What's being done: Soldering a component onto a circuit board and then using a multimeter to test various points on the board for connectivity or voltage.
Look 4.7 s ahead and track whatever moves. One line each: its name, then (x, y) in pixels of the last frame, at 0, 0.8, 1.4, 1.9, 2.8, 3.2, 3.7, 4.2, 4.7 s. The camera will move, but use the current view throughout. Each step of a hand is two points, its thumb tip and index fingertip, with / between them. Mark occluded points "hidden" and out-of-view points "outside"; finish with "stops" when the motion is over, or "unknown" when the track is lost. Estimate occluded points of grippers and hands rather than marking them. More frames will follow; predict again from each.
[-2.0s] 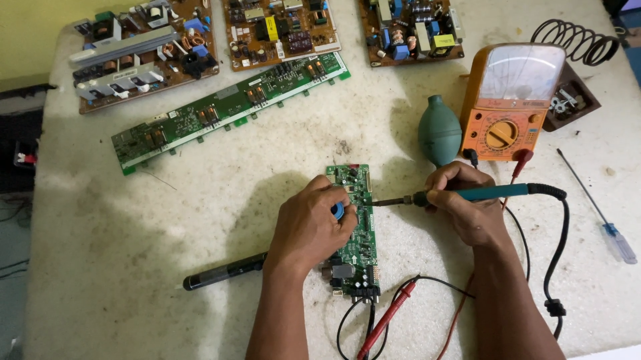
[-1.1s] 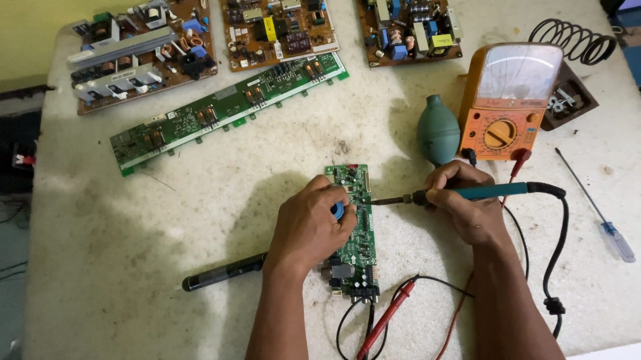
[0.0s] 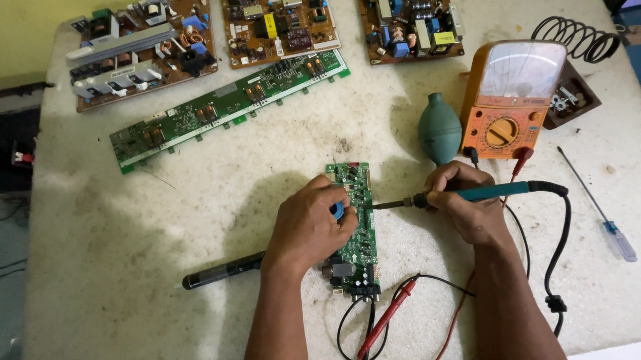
teal soldering iron: (458, 195) (458, 192) (536, 164) outside (621, 84) stops
small green circuit board with ports: (354, 230) (354, 230) (354, 230) (354, 230) (353, 221) (354, 146) (356, 134) stops
blue solder spool: (337, 210) (339, 211) (326, 200) (316, 194) (314, 187) (303, 165) (314, 157) (317, 155) (320, 161)
left hand: (347, 208)/(345, 211) (347, 211)/(347, 213) (348, 192)/(341, 198) (337, 190)/(334, 195) (337, 193)/(322, 183) (325, 143)/(317, 148) (337, 137)/(329, 126) (339, 136)/(329, 125) (347, 139)/(335, 125)
right hand: (429, 196)/(435, 192) (428, 192)/(437, 190) (600, 152)/(528, 156) outside (378, 170)/(383, 155) (374, 174)/(366, 153) (371, 162)/(363, 140) (384, 158)/(369, 140) (379, 153)/(365, 131)

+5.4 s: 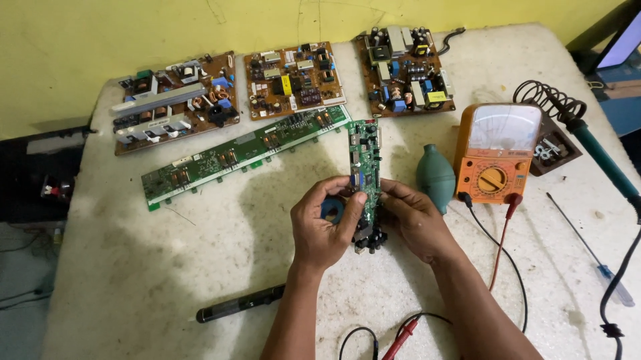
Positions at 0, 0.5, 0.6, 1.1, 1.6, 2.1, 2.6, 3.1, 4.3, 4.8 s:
small green circuit board with ports: (366, 184) (361, 185) (359, 183) (360, 184) (389, 170) (405, 167) stops
blue solder spool: (332, 209) (321, 204) (320, 202) (320, 203) (284, 205) (309, 208) stops
left hand: (360, 196)/(347, 179) (343, 187)/(337, 176) (339, 187)/(334, 175) (340, 187)/(334, 175) (298, 183)/(301, 175) (334, 196)/(332, 183) stops
right hand: (380, 198)/(365, 183) (387, 201)/(375, 183) (393, 203)/(380, 184) (395, 205)/(381, 185) (394, 197)/(398, 181) (393, 199)/(401, 194) (392, 202)/(398, 193) stops

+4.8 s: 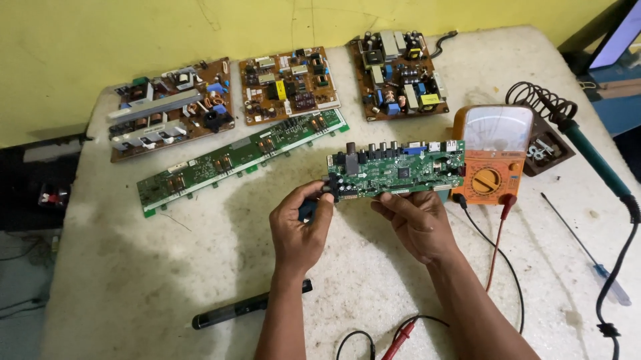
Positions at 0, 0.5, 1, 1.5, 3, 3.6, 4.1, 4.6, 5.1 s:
small green circuit board with ports: (396, 170) (396, 170) (395, 172) (388, 186) (361, 234) (364, 238) (364, 242) stops
blue solder spool: (306, 208) (307, 209) (308, 211) (307, 231) (297, 267) (298, 272) (296, 282) stops
left hand: (328, 196)/(325, 184) (328, 196)/(326, 184) (328, 197)/(325, 186) (328, 216)/(319, 203) (305, 260)/(296, 240) (310, 265)/(299, 247) (310, 270)/(299, 253) stops
right hand: (389, 204)/(391, 195) (387, 204)/(389, 196) (388, 205)/(395, 201) (382, 213)/(390, 219) (404, 247)/(421, 221) (408, 253)/(422, 227) (412, 255)/(425, 229) stops

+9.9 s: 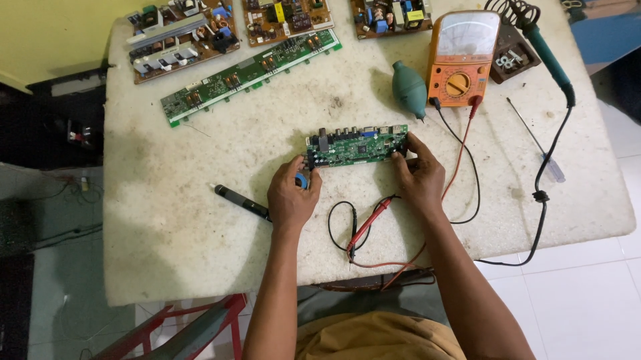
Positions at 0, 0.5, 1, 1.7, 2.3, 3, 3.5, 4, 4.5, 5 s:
red multimeter probe: (370, 224) (370, 224) (370, 224) (449, 202) (448, 195) (437, 178) (428, 181) (429, 183) (425, 181) (423, 133)
black multimeter probe: (354, 235) (354, 235) (354, 235) (349, 233) (307, 199) (313, 185) (317, 182) stops
left hand: (313, 169)/(300, 156) (315, 171)/(303, 157) (322, 169)/(307, 169) (354, 236)/(347, 230) (332, 202)/(317, 192) (329, 179)/(322, 176) (334, 174)/(328, 173) stops
right hand: (395, 155)/(409, 134) (397, 155)/(411, 134) (402, 168)/(406, 151) (431, 202)/(434, 182) (422, 178)/(431, 172) (417, 162)/(428, 160) (407, 169)/(417, 167) (408, 170)/(420, 170) (405, 169)/(417, 168) (411, 137)/(413, 129)

